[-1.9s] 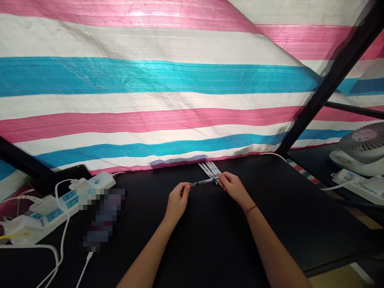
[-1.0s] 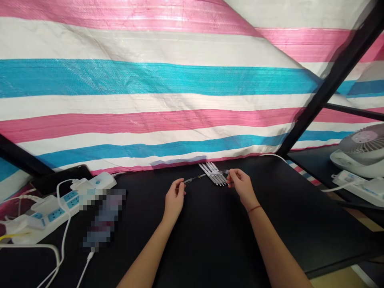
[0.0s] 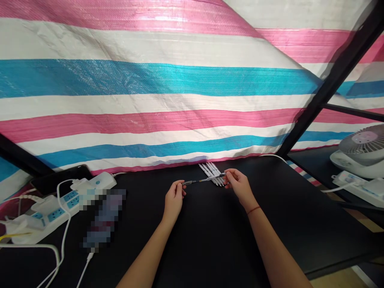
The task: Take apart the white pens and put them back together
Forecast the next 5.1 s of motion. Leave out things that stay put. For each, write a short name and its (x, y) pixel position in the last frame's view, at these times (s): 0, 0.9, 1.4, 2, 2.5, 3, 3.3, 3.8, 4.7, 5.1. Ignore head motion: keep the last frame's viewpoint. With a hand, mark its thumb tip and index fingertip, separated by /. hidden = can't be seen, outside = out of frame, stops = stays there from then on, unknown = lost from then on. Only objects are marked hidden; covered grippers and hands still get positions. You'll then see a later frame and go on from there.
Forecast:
left hand: (182, 183)/(185, 181) (184, 184)/(186, 182) (181, 183)/(184, 181) (183, 183)/(186, 181) (186, 184)/(189, 184) (185, 183)/(187, 185) (184, 183)/(187, 191) (184, 183)/(187, 191) (186, 184)/(188, 184) (187, 184)/(189, 185)
right hand: (226, 172)/(225, 173) (222, 174)/(221, 175) (227, 172)/(226, 173) (223, 173)/(223, 174) (218, 176)/(220, 182) (217, 178)/(216, 178) (218, 178)/(218, 183) (218, 176)/(217, 184) (216, 180)/(216, 184) (214, 183)/(214, 180)

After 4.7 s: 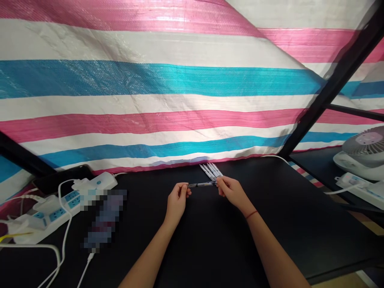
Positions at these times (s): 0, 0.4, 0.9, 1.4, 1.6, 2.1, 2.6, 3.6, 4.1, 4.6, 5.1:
clear pen with dark grip: (203, 184) (203, 183) (203, 185) (203, 185) (203, 185) (210, 188) (212, 193) stops
left hand: (187, 185)/(189, 185) (187, 185)/(190, 186) (187, 185)/(189, 187) (187, 185)/(189, 186) (187, 185)/(191, 188) (204, 196)/(202, 196) (212, 205)/(215, 200) stops
right hand: (217, 181)/(217, 185) (215, 184)/(215, 181) (214, 187)/(212, 183) (213, 186)/(213, 185) (214, 184)/(214, 185) (217, 177)/(220, 168) (212, 184)/(215, 176) stops

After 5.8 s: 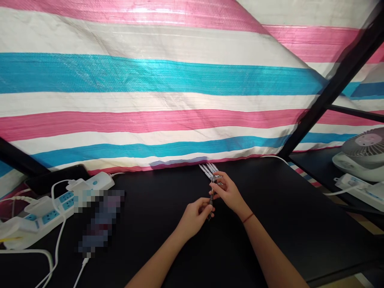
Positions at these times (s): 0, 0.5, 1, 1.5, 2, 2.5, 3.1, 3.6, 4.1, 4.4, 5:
clear pen with dark grip: (212, 196) (212, 196) (212, 196) (211, 194) (192, 185) (228, 172) (223, 174) stops
left hand: (212, 206)/(215, 204) (212, 206)/(215, 204) (212, 206)/(214, 204) (211, 204)/(213, 201) (202, 195)/(201, 193) (204, 197)/(204, 193) (206, 199)/(208, 199) (196, 195)/(199, 196) (201, 203)/(197, 212) (200, 208)/(197, 214) (200, 216)/(197, 217)
right hand: (212, 184)/(213, 175) (212, 185)/(214, 177) (213, 185)/(213, 177) (213, 184)/(213, 171) (204, 198)/(202, 198) (234, 180)/(232, 181) (228, 178)/(227, 182) (225, 179)/(225, 185) (204, 194)/(208, 202) (204, 198)/(208, 207) (202, 201)/(205, 211)

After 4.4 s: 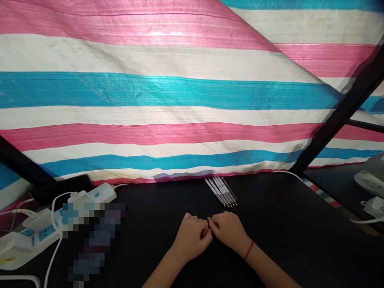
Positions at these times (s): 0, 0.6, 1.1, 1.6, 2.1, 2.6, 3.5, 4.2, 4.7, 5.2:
bunch of white pens: (221, 190) (221, 190) (221, 190) (221, 190) (221, 190) (221, 190) (221, 190) (221, 190) (216, 186) (214, 185)
left hand: (207, 230)/(204, 238) (207, 241)/(204, 242) (206, 237)/(201, 238) (203, 235)/(197, 234) (198, 228)/(188, 223) (198, 238)/(191, 231) (183, 212)/(181, 215) (178, 198)/(178, 207) (173, 196)/(174, 201) (176, 195)/(179, 185)
right hand: (211, 218)/(216, 229) (209, 221)/(213, 234) (206, 221)/(211, 234) (209, 225)/(219, 234) (211, 225)/(223, 228) (208, 231)/(219, 231) (207, 231)/(213, 227) (217, 210)/(220, 217) (221, 194)/(227, 184) (217, 194)/(218, 189)

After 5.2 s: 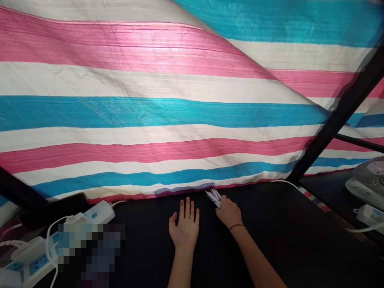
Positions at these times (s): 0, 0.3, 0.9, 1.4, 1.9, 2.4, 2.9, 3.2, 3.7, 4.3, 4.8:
bunch of white pens: (216, 198) (218, 213) (209, 227) (209, 265) (213, 274) (212, 280) (209, 285) outside outside outside outside
white pen with gray grip: hidden hidden hidden hidden (221, 266) (218, 266) (215, 258) (221, 250) (218, 226) (219, 223) (214, 217)
left hand: (179, 212)/(182, 201) (192, 205)/(199, 200) (197, 209)/(211, 206) (201, 224)/(201, 214) (200, 228)/(201, 221) (205, 229)/(206, 219) (206, 237)/(208, 226) (208, 240)/(205, 224) (198, 237)/(205, 219) (206, 230)/(207, 238) (198, 225)/(201, 218)
right hand: (220, 208)/(221, 203) (214, 216)/(213, 211) (205, 225)/(205, 216) (200, 230)/(199, 242) (209, 239)/(206, 233) (208, 239)/(205, 229) (215, 233)/(212, 236) (216, 228)/(216, 225) (225, 216)/(230, 212) (228, 215)/(231, 224) (233, 212)/(229, 216)

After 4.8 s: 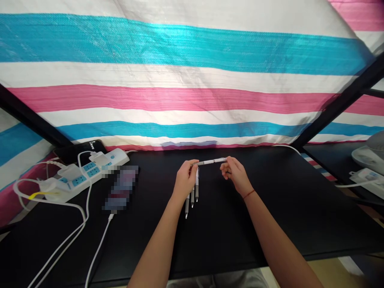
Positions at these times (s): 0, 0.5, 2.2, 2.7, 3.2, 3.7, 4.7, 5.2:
white pen with gray grip: (211, 162) (211, 163) (218, 154) (223, 152) (216, 159) (213, 162) stops
left hand: (196, 165)/(199, 162) (196, 166)/(201, 163) (186, 161)/(188, 159) (184, 160)/(185, 158) (190, 162)/(191, 161) (197, 165)/(198, 164) stops
right hand: (228, 158)/(224, 162) (228, 159)/(226, 163) (233, 158)/(234, 159) (237, 155)/(235, 160) (234, 157)/(232, 157) (231, 158)/(228, 158) stops

